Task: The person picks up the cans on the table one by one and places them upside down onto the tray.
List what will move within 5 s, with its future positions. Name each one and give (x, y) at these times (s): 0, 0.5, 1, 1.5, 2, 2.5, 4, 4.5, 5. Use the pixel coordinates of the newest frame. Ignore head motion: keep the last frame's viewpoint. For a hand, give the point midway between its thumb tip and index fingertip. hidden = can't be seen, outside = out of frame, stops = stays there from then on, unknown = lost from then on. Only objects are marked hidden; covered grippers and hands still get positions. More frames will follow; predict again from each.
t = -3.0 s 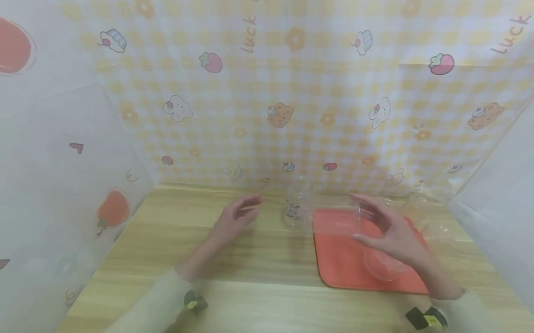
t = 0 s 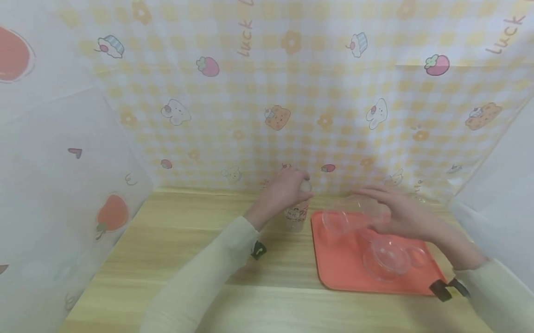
clear plastic can with floral label: (297, 207) (297, 208) (297, 207) (297, 208) (296, 206) (279, 200) (238, 227) (244, 228) (252, 226)
left hand: (309, 188) (309, 188) (309, 189) (309, 188) (306, 185) (289, 175) (223, 203) stops
right hand: (358, 211) (347, 214) (342, 216) (341, 210) (358, 218) (368, 222) (396, 231) (390, 230) (380, 225)

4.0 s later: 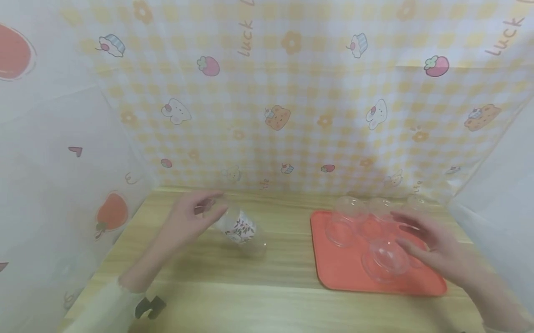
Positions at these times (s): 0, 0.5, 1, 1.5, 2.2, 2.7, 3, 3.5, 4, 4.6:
clear plastic can with floral label: (238, 227) (243, 228) (251, 225) (259, 222) (271, 222) (275, 222) (277, 220) (280, 218) (285, 218) (288, 220)
left hand: (223, 202) (218, 207) (222, 206) (228, 206) (238, 204) (241, 204) (242, 204) (244, 204) (247, 205) (249, 206)
right hand: (395, 231) (389, 230) (379, 225) (367, 223) (358, 219) (353, 219) (347, 219) (333, 218) (319, 221) (317, 223)

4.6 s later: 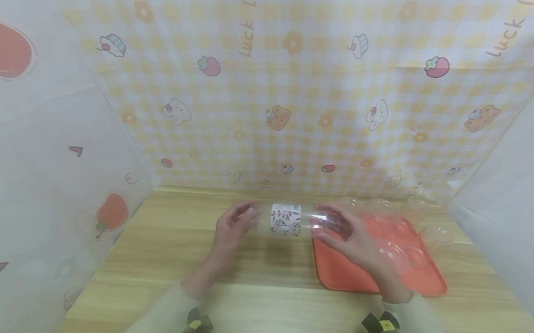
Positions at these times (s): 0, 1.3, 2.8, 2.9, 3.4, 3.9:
clear plastic can with floral label: (289, 220) (319, 215) (347, 220) (349, 221) (360, 229) (365, 240)
left hand: (250, 207) (221, 221) (207, 224) (205, 224) (201, 225) (200, 225)
right hand: (317, 224) (347, 219) (380, 224) (383, 225) (392, 230) (389, 233)

